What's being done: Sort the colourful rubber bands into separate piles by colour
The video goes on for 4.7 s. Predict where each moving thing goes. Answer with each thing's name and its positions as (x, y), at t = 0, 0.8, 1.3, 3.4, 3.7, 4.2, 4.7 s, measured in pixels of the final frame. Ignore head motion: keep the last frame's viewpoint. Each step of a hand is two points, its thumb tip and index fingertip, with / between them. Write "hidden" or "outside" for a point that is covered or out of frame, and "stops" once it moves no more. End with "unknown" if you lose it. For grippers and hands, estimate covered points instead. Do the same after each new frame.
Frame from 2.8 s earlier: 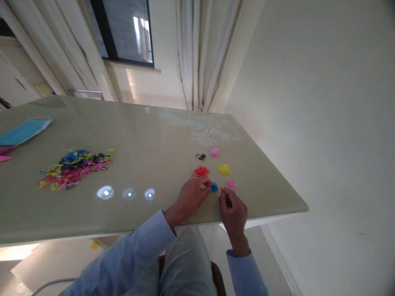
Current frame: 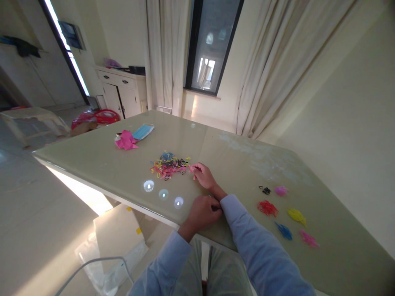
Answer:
pink rubber band: (192, 169) (276, 210) (312, 239) hidden hidden hidden hidden
pink rubber band: hidden hidden hidden hidden (176, 168) (207, 181) (242, 200)
left hand: (219, 209)/(220, 215) (221, 201)/(218, 202) (221, 201)/(216, 200) (175, 169)/(174, 170) (178, 169)/(175, 170) (211, 184)/(204, 181) (248, 204)/(237, 201)
right hand: (192, 167)/(191, 170) (278, 210)/(275, 218) (318, 241)/(311, 242) (266, 231)/(258, 228) stops

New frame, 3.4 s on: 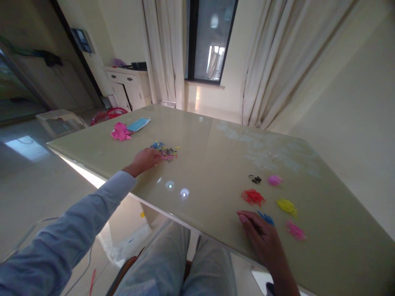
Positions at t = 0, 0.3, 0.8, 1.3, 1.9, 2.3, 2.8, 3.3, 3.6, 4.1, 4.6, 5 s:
pink rubber band: hidden (162, 156) (180, 166) (209, 184) (330, 235) (299, 227) hidden hidden hidden hidden hidden hidden
left hand: (162, 157)/(163, 159) (163, 157)/(162, 158) (181, 168)/(178, 166) (212, 187)/(206, 185) (331, 235)/(329, 237) (299, 223)/(296, 227) (292, 218)/(288, 223) (206, 193)/(209, 194) (191, 186)/(194, 188) (189, 185)/(194, 189) (188, 183)/(193, 182) (187, 183)/(192, 182)
right hand: (241, 217)/(237, 216) (242, 217)/(237, 216) (241, 217)/(237, 216) (241, 216)/(235, 215) (236, 225)/(232, 222) (234, 225)/(233, 230) (238, 220)/(233, 226) (238, 221)/(233, 220) (231, 207)/(228, 211) (175, 156)/(172, 153) (172, 156)/(170, 157) (178, 154)/(179, 154)

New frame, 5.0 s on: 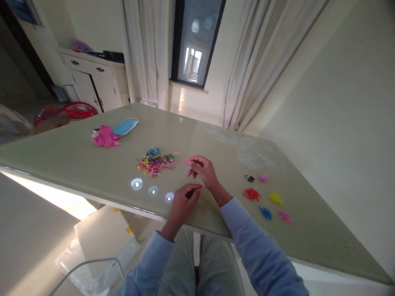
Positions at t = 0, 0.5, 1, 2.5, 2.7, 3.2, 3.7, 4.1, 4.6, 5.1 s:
pink rubber band: (187, 163) (225, 182) (253, 209) hidden hidden hidden hidden hidden hidden hidden
pink rubber band: hidden hidden hidden hidden hidden hidden hidden (174, 160) (226, 179) (275, 193)
left hand: (198, 190)/(202, 188) (199, 190)/(199, 188) (200, 191)/(197, 187) (200, 191)/(200, 189) (200, 191)/(200, 191) (166, 163)/(167, 163) (170, 163)/(167, 168) (172, 158)/(170, 162) (227, 185)/(224, 181) (279, 199)/(269, 196)
right hand: (188, 161)/(187, 161) (229, 183)/(228, 181) (256, 211)/(255, 209) (243, 217)/(238, 211) (247, 219)/(241, 213) stops

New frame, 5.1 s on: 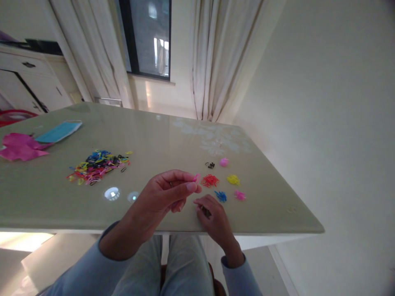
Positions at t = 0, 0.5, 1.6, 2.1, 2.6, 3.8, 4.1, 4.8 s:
pink rubber band: (197, 178) (216, 181) (240, 193) hidden hidden hidden hidden hidden
left hand: (196, 183)/(195, 181) (217, 182)/(215, 189) (237, 188)/(236, 192) (232, 184)/(233, 189) (147, 194)/(152, 194) (144, 197)/(150, 195) stops
right hand: (200, 208)/(193, 204) (200, 210)/(195, 210) (200, 213)/(193, 207) (200, 211)/(195, 213) (199, 207)/(194, 205) (123, 166)/(122, 167) stops

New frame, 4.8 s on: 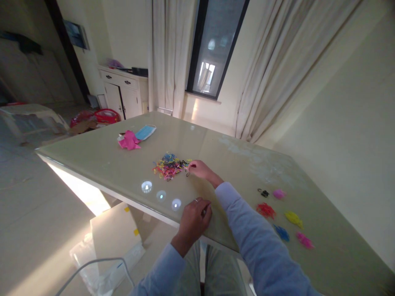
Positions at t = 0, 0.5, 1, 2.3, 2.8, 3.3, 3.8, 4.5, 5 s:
pink rubber band: (188, 168) (192, 166) (235, 189) (308, 242) hidden hidden hidden hidden hidden
pink rubber band: hidden hidden hidden hidden hidden hidden hidden (219, 184) (262, 201)
red rubber band: hidden hidden hidden hidden hidden hidden hidden (221, 190) (262, 208)
left hand: (209, 206)/(212, 206) (209, 206)/(212, 207) (209, 206)/(211, 206) (212, 211)/(208, 207) (212, 209)/(210, 208) (176, 179)/(175, 176) (177, 170)/(174, 172) (221, 186)/(219, 187) (264, 206)/(259, 205)
right hand: (189, 169)/(189, 172) (189, 165)/(196, 168) (237, 188)/(236, 192) (312, 243)/(308, 245) (259, 223)/(252, 222) (250, 222)/(243, 222) stops

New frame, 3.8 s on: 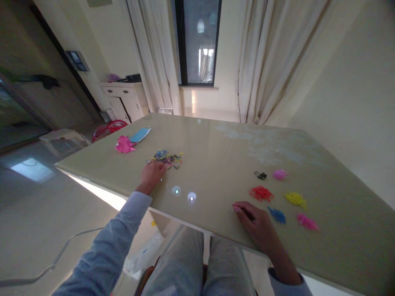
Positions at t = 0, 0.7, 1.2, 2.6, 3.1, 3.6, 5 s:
pink rubber band: hidden (191, 173) (234, 185) (300, 207) (315, 217) (309, 220) hidden
red rubber band: hidden (193, 178) (233, 191) hidden hidden hidden hidden
left hand: (166, 165)/(166, 167) (191, 175)/(191, 176) (234, 189)/(232, 188) (305, 211)/(296, 206) (314, 210)/(310, 215) (303, 215)/(305, 220) (196, 184)/(200, 183)

